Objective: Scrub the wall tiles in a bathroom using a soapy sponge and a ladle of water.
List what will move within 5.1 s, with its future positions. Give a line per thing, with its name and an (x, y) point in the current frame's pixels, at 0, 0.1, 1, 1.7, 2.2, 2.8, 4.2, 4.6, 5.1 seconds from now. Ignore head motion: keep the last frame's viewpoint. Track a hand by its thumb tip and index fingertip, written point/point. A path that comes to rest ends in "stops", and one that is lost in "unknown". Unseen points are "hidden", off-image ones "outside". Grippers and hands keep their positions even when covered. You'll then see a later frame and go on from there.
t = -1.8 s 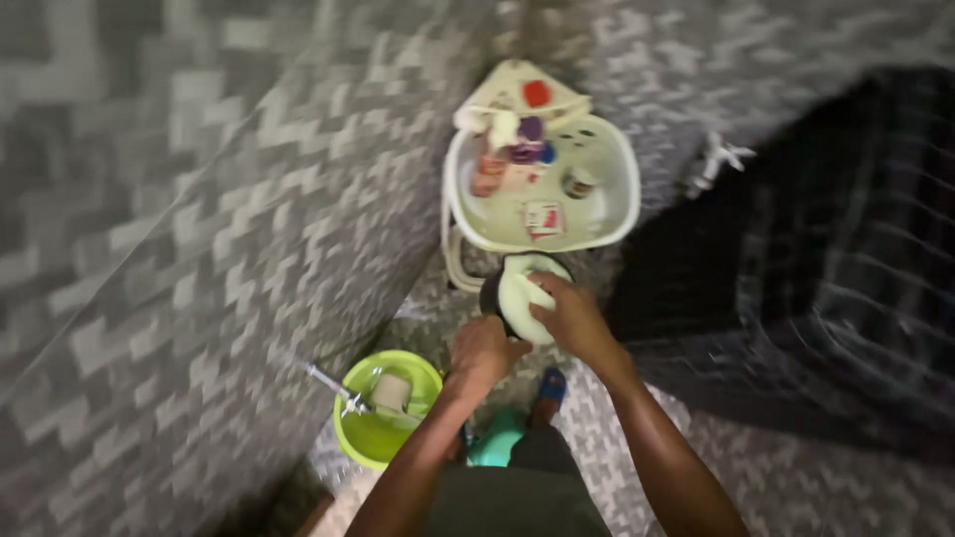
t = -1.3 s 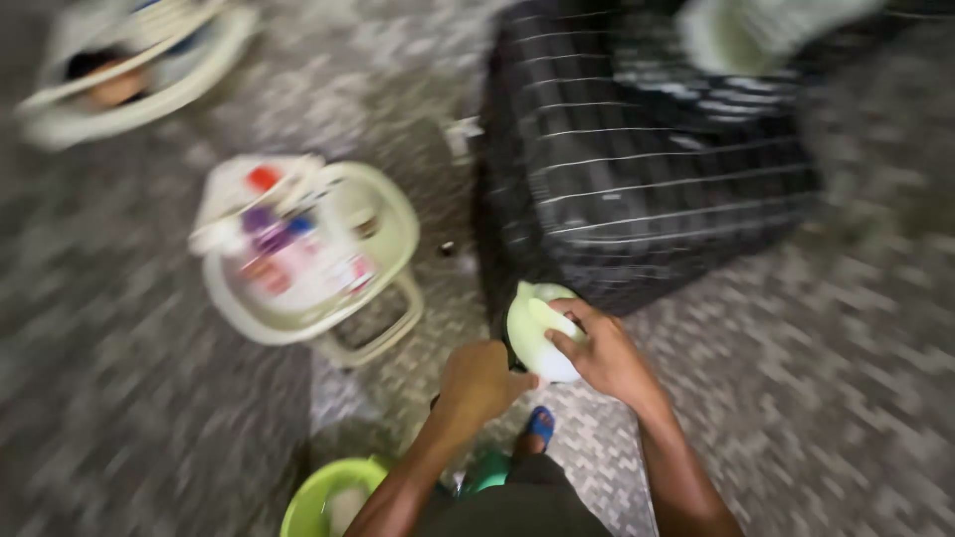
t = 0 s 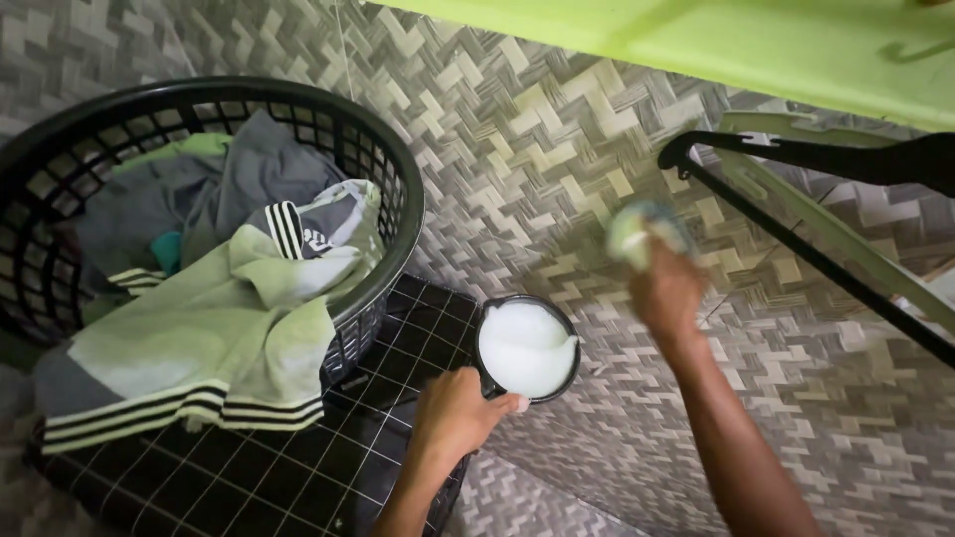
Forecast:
black water ladle: (527, 349) (519, 347) (642, 377) (723, 358) (719, 345) (608, 316) (549, 327) (547, 312) (544, 297)
black and grey clothes hangers: (858, 209) (858, 209) (916, 314) outside outside (893, 246) stops
left hand: (528, 405)/(482, 403) (521, 400)/(477, 402) (607, 422)/(569, 387) (669, 389)/(610, 350) (661, 379)/(590, 332) (578, 379)/(529, 342) (540, 379)/(488, 367) (538, 359)/(491, 347) (531, 347)/(492, 330)
right hand: (628, 262)/(637, 221) (619, 257)/(643, 212) (842, 288)/(888, 233) outside outside (630, 350)/(620, 321) (570, 333)/(572, 323) (579, 296)/(571, 289) (577, 306)/(567, 294)

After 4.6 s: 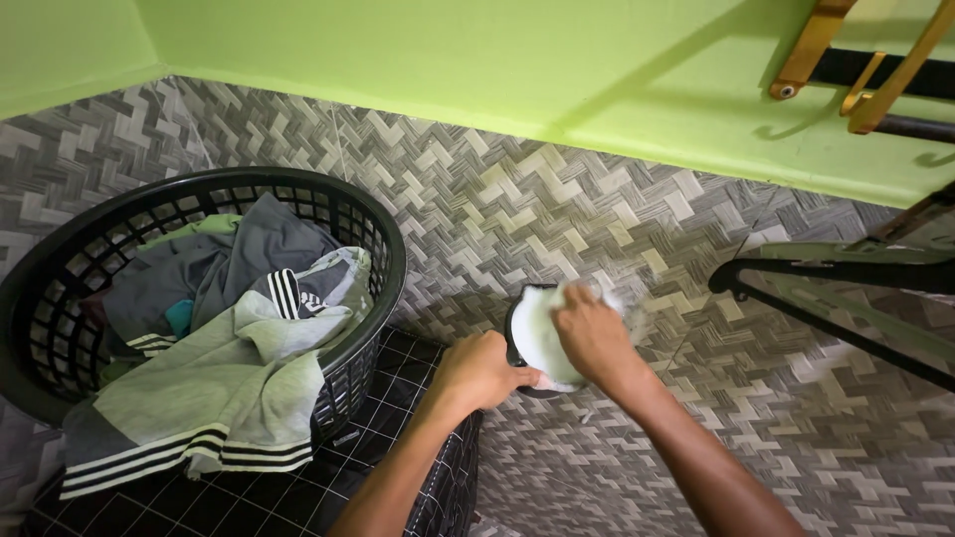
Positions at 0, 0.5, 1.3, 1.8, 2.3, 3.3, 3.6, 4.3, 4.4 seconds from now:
black water ladle: (543, 339) (539, 326) (484, 255) (475, 267) (466, 267) (470, 310) stops
blue and white scrub brush: hidden hidden (535, 134) (666, 183) (567, 265) (559, 264) (610, 186) (612, 274) (654, 189)
left hand: (540, 380)/(498, 375) (533, 370)/(498, 360) (475, 301)/(442, 294) (469, 311)/(411, 318) (466, 313)/(413, 325) (468, 350)/(439, 354) (476, 356)/(426, 365) stops
right hand: (571, 325)/(563, 319) (571, 334)/(562, 325) (553, 138)/(551, 127) (669, 192)/(690, 163) (571, 287)/(549, 264) (559, 293)/(544, 268) (613, 228)/(611, 226) (611, 301)/(611, 272) (619, 206)/(642, 202)

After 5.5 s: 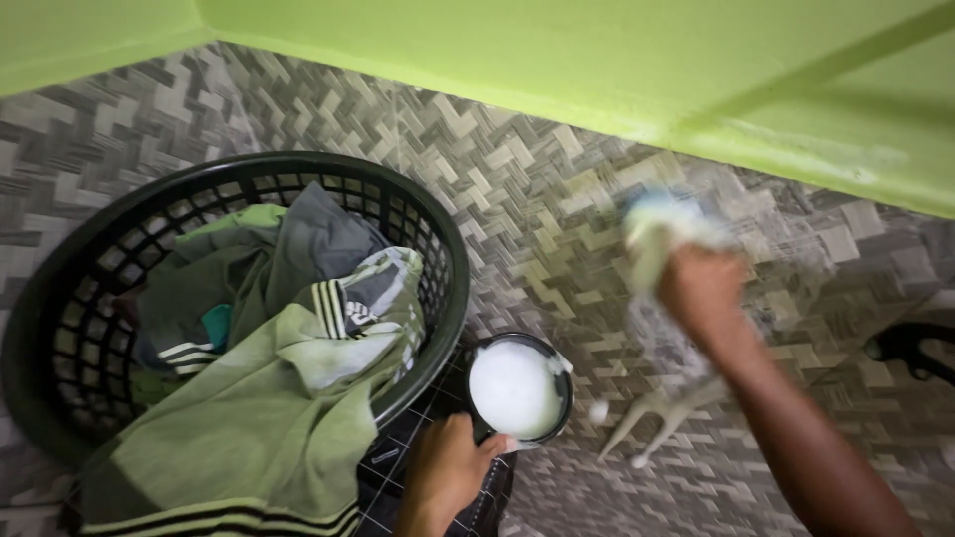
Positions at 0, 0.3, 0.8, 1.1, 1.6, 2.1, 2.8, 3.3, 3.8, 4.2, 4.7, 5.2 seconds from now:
black water ladle: (518, 389) (538, 402) (563, 404) (587, 423) (639, 437) (682, 488) outside outside outside outside outside outside
blue and white scrub brush: (667, 224) (623, 325) (669, 390) (762, 383) (784, 419) (707, 480) outside outside outside outside hidden hidden
black and grey clothes hangers: (918, 348) (918, 348) (918, 348) (918, 348) (918, 348) (918, 348) outside outside outside outside stops
left hand: (511, 440)/(473, 446) (540, 456)/(488, 467) (558, 463)/(502, 457) (574, 480)/(520, 460) (624, 495)/(575, 473) outside/(617, 524) outside outside outside outside outside outside
right hand: (663, 259)/(677, 250) (620, 359)/(601, 331) (664, 416)/(655, 395) (755, 417)/(764, 396) (769, 440)/(782, 436) (686, 487)/(713, 464) outside outside outside outside outside outside

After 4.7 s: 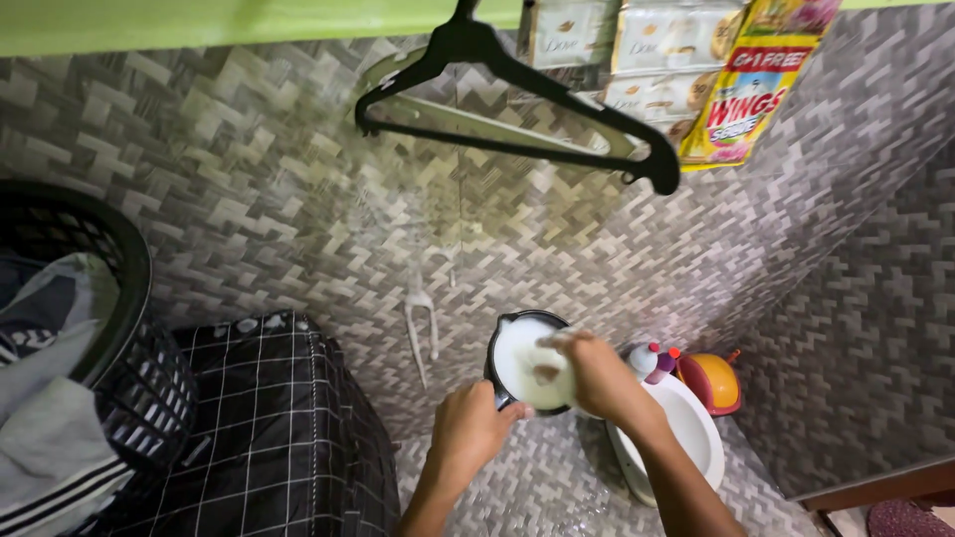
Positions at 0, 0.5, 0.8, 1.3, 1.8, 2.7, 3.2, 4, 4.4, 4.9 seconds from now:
black water ladle: (528, 362) (503, 375) (485, 373) (480, 376) (441, 386) outside outside outside outside outside
left hand: (534, 412)/(493, 412) (501, 427)/(471, 427) (486, 421)/(461, 423) (490, 422)/(463, 428) (466, 426)/(446, 441) outside outside outside outside outside
right hand: (541, 370)/(542, 344) (518, 384)/(506, 347) (504, 381)/(475, 362) (503, 383)/(488, 360) (460, 365)/(449, 353) outside outside outside outside outside

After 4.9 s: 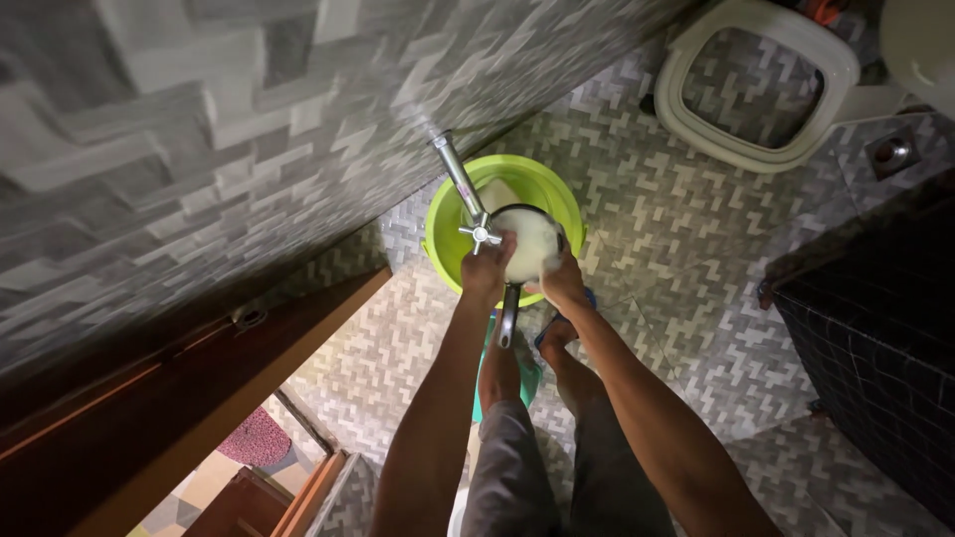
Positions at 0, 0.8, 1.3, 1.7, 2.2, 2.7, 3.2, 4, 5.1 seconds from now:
black water ladle: (527, 245) (509, 228) (511, 218) (510, 212) (562, 222) (571, 235) (704, 305) outside outside
chrome cross tap handle: (479, 234) (479, 234) (479, 234) (479, 234) (494, 195) (475, 235) (475, 235) hidden hidden
left hand: (499, 245)/(504, 236) (495, 251)/(488, 269) (492, 242)/(485, 257) (493, 238)/(484, 251) (513, 257)/(500, 255) (539, 271)/(518, 271) (653, 324)/(620, 318) outside/(934, 389) outside
right hand: (536, 262)/(548, 238) (527, 235)/(530, 222) (529, 218)/(523, 216) (524, 202)/(521, 168) (487, 206)/(490, 182) (561, 249)/(567, 227) (690, 320)/(705, 299) (933, 429)/outside outside

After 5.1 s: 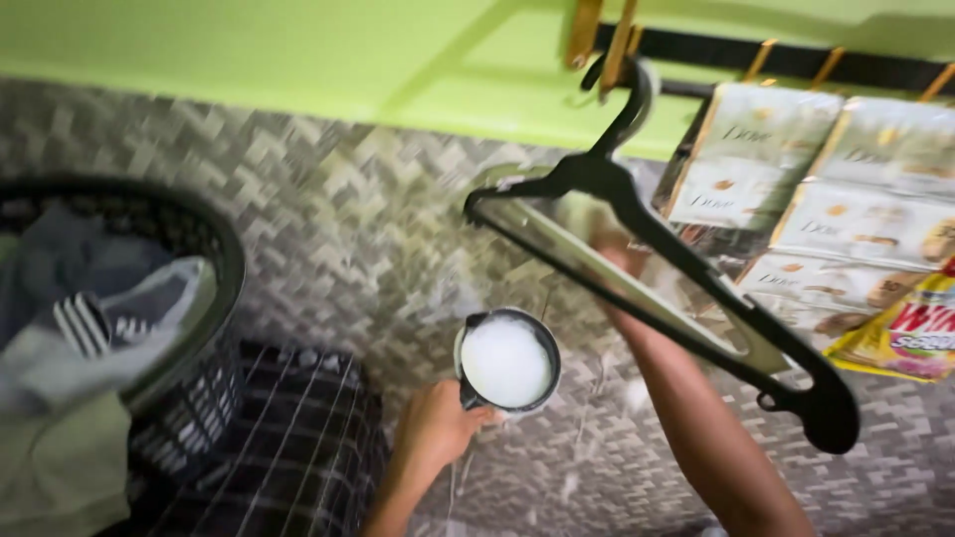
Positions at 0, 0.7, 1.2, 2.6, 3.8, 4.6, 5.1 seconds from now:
black water ladle: (507, 362) (514, 360) (589, 378) (773, 411) outside outside outside
blue and white scrub brush: hidden hidden hidden (859, 385) outside outside outside
left hand: (497, 412)/(465, 405) (500, 409)/(462, 403) (589, 425)/(560, 418) (776, 459)/(730, 447) outside outside outside
right hand: (669, 284)/(675, 272) (607, 307)/(615, 296) (661, 328)/(655, 311) (851, 393)/(876, 392) outside outside outside

